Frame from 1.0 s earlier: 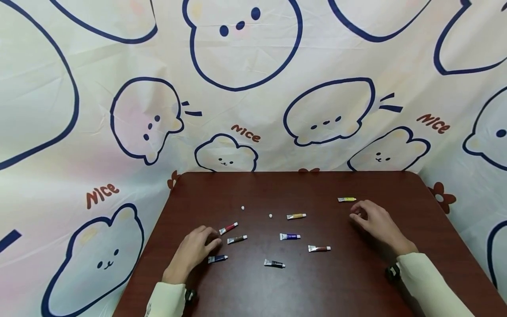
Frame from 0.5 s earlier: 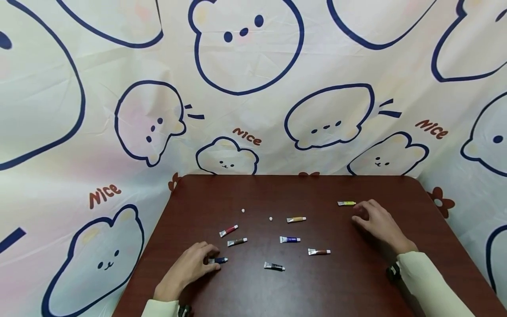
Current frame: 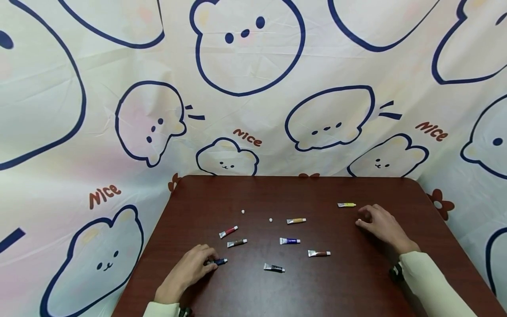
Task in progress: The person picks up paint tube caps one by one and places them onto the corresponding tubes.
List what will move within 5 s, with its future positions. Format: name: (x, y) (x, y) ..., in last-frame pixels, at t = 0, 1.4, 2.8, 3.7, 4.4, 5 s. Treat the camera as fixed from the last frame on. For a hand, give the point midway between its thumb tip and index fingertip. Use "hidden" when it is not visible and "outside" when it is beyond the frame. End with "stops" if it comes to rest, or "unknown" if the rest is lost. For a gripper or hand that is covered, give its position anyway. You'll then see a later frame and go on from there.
dark blue paint tube: (218, 262) (233, 250) (272, 227) (282, 228) (285, 232) (286, 232)
small white tube cap: (359, 220) (341, 219) (314, 227) (302, 229) (294, 231) (295, 231)
left hand: (212, 265) (227, 250) (266, 228) (277, 231) (280, 234) (282, 234)
right hand: (352, 218) (335, 221) (307, 227) (295, 230) (288, 233) (289, 232)

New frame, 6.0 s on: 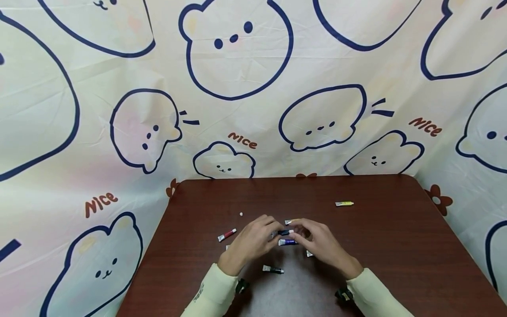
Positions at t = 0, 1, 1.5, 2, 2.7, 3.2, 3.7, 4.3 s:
dark blue paint tube: (282, 232) (284, 235) (284, 237) (269, 243) (253, 257) (246, 261) stops
small white tube cap: (292, 232) (293, 234) (293, 236) (278, 241) (261, 253) (254, 258) stops
left hand: (278, 234) (279, 236) (278, 239) (263, 245) (246, 258) (239, 263) (239, 260) (247, 241)
right hand: (284, 231) (286, 235) (287, 237) (304, 225) (318, 213) (328, 204) (333, 204) (334, 209)

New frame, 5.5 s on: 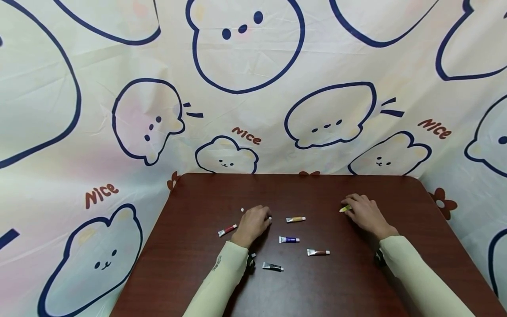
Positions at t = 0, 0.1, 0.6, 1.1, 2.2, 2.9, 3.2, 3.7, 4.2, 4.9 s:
yellow paint tube: (347, 208) (347, 208) (343, 208) (332, 209) (313, 220) (301, 231) stops
small white tube cap: (269, 217) (270, 218) (268, 217) (264, 217) (280, 221) (291, 229) stops
left hand: (265, 219) (266, 219) (264, 217) (261, 217) (277, 223) (289, 231) stops
right hand: (338, 207) (339, 208) (338, 207) (327, 210) (307, 222) (297, 232) stops

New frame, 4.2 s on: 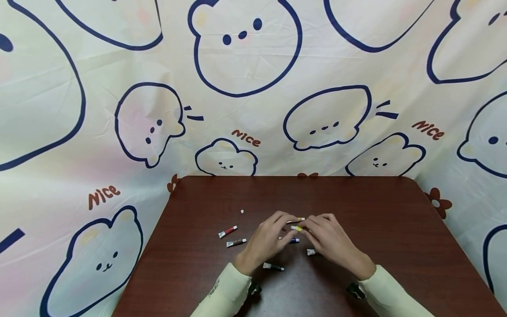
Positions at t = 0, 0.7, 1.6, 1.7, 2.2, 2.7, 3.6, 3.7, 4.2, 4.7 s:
yellow paint tube: (300, 229) (300, 230) (300, 232) (300, 231) (301, 233) (311, 228) (326, 231) (327, 232) stops
small white tube cap: (293, 227) (295, 229) hidden hidden hidden (304, 227) (320, 230) stops
left hand: (292, 227) (290, 230) (291, 233) (290, 233) (289, 235) (281, 230) (250, 222) (246, 220) (236, 212) (237, 211)
right hand: (295, 230) (296, 232) (295, 232) (295, 232) (296, 234) (305, 229) (321, 232) (321, 232) (319, 232) (292, 244)

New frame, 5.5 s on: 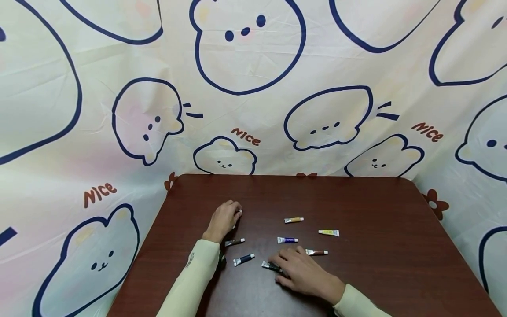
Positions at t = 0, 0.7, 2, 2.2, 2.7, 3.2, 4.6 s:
dark green paint tube: (272, 267) (273, 265) (273, 263) (274, 258) (282, 249) (289, 238) (293, 226)
small white tube cap: hidden hidden (245, 213) (248, 215) (253, 219) (261, 221) (290, 226)
left hand: (236, 212) (236, 211) (242, 214) (244, 216) (248, 220) (256, 223) (282, 226)
right hand: (266, 269) (267, 271) (267, 264) (268, 259) (276, 249) (283, 240) (288, 226)

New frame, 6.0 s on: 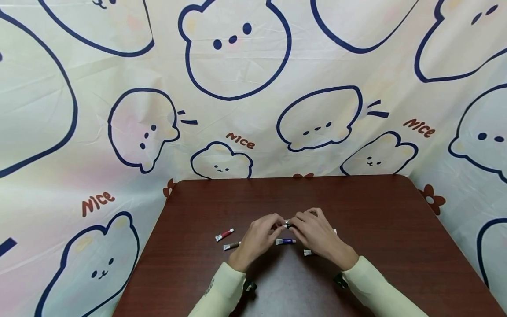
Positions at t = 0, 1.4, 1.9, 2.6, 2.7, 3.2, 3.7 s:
dark green paint tube: (290, 225) (291, 225) (290, 226) (291, 230) (291, 231) (290, 236) (288, 253)
small white tube cap: (285, 226) (286, 225) (286, 226) (285, 231) (285, 232) (285, 236) (281, 253)
left hand: (280, 227) (282, 226) (281, 227) (279, 233) (279, 234) (274, 230) (263, 223)
right hand: (285, 227) (286, 228) (285, 227) (285, 231) (285, 232) (284, 239) (281, 254)

